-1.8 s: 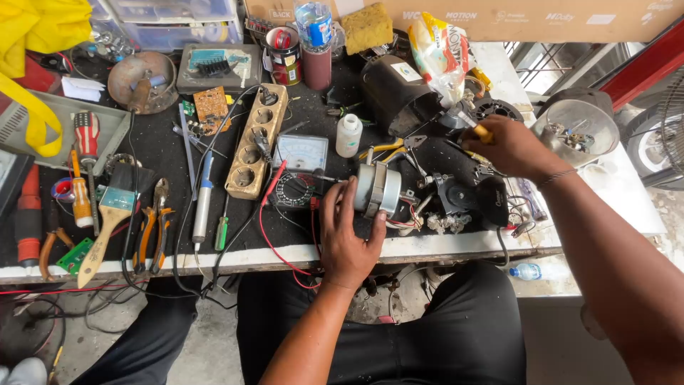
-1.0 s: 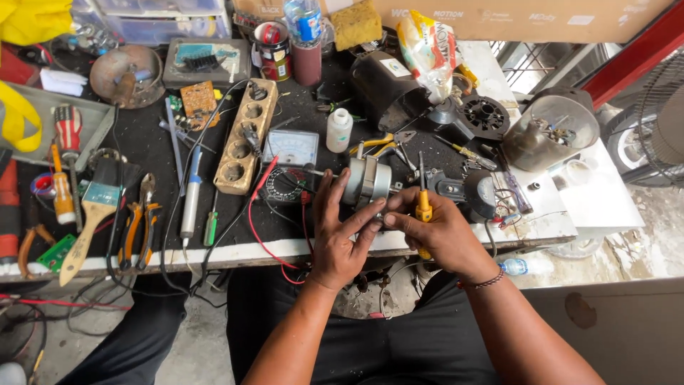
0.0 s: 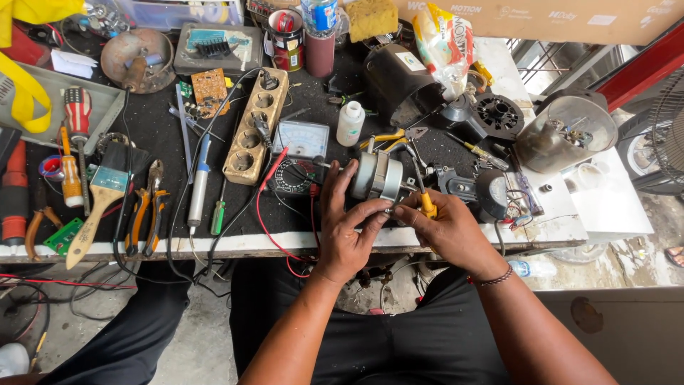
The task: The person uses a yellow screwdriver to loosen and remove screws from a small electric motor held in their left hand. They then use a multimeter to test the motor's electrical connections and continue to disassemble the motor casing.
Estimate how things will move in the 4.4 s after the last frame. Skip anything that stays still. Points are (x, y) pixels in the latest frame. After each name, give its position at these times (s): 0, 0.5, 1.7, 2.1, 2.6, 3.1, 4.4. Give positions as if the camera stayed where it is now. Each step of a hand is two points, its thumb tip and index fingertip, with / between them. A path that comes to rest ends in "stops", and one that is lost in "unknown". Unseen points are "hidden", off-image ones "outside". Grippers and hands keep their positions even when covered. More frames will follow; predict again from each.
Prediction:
yellow-handled screwdriver: (427, 204) (425, 202) (427, 199) (430, 198) (418, 191) (416, 192) (444, 216)
left hand: (387, 212)/(390, 202) (386, 212)/(389, 203) (386, 213)/(388, 202) (384, 213)/(387, 202) (382, 211)/(382, 201) (381, 211)/(382, 201) (364, 197)/(362, 188)
right hand: (397, 212)/(399, 217) (396, 211)/(395, 217) (394, 215)/(395, 212) (396, 216)/(398, 207) (389, 194)/(394, 186) (392, 192)/(394, 184) (439, 225)/(434, 198)

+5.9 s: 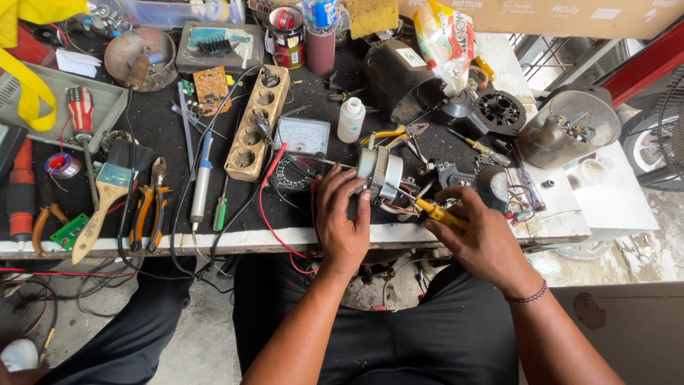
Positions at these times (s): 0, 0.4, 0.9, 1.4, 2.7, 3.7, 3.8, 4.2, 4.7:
yellow-handled screwdriver: (432, 211) (439, 205) (440, 207) (441, 206) (438, 204) (443, 197) (442, 199) stops
left hand: (366, 190)/(363, 182) (365, 187)/(362, 179) (368, 185)/(370, 170) (364, 182)/(369, 169) (389, 191)/(367, 178) stops
right hand: (429, 223)/(434, 193) (437, 219)/(439, 200) (438, 220)/(441, 202) (437, 219)/(440, 198) (447, 224)/(448, 197) (473, 204)/(472, 190) (484, 198)/(472, 194) (472, 213)/(472, 203) (482, 204)/(465, 211)

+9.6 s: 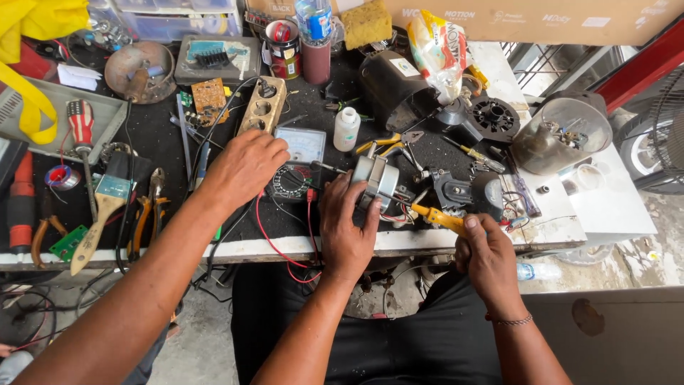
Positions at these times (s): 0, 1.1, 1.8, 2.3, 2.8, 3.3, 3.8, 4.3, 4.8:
yellow-handled screwdriver: (432, 215) (431, 215) (431, 216) (431, 218) (429, 219) (425, 217) stops
left hand: (379, 199)/(366, 182) (379, 199)/(366, 182) (379, 199)/(368, 184) (379, 199)/(369, 181) (397, 210)/(369, 179) (394, 201)/(365, 182) stops
right hand: (475, 221)/(459, 225) (462, 230)/(458, 219) (460, 205)/(443, 229) (432, 231)/(434, 213) (432, 232)/(427, 209) (432, 229)/(420, 211) (420, 233)/(414, 214) (424, 227)/(412, 213) (428, 233)/(415, 210)

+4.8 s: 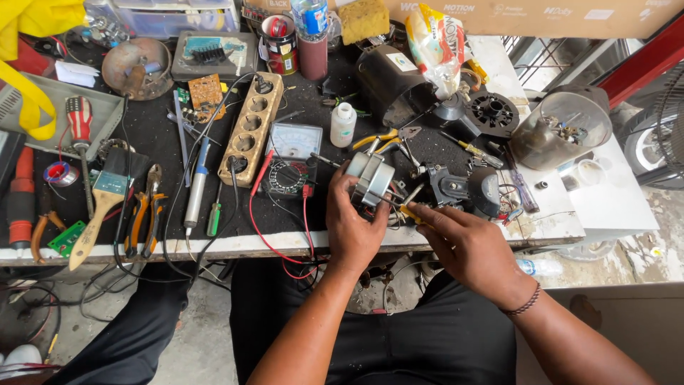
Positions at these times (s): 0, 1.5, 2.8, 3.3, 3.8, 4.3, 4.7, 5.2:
yellow-handled screwdriver: (415, 216) (430, 190) (410, 194) stops
left hand: (388, 195)/(357, 177) (381, 206)/(356, 187) (377, 211)/(363, 204) (380, 205)/(362, 205) (380, 205)/(364, 196) stops
right hand: (421, 229)/(408, 207) (412, 202)/(412, 188) (388, 203)/(400, 182) stops

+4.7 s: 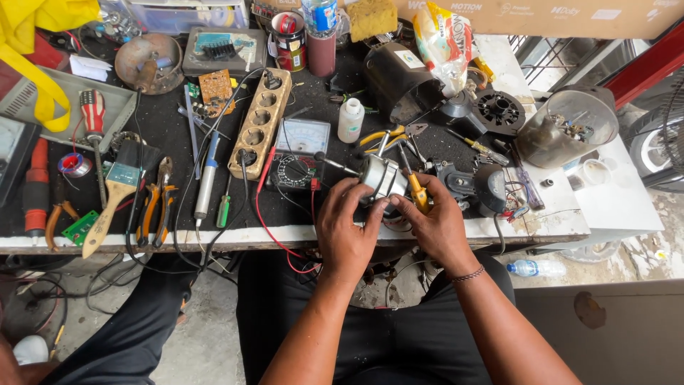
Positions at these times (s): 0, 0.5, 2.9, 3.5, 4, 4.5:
yellow-handled screwdriver: (418, 190) (418, 191) hidden (438, 178) (431, 189) (431, 204)
small silver electric motor: (383, 180) (382, 180) (386, 179) (383, 182) (382, 190) (382, 202)
left hand: (387, 198)/(373, 189) (387, 198)/(371, 190) (388, 198)/(370, 189) (389, 200)/(361, 176) (381, 210)/(360, 179) (373, 226)/(356, 197)
right hand: (395, 196)/(408, 178) (395, 197)/(407, 177) (580, 332)/(543, 341) (409, 187)/(415, 177) (395, 199)/(406, 181) (397, 219)/(411, 197)

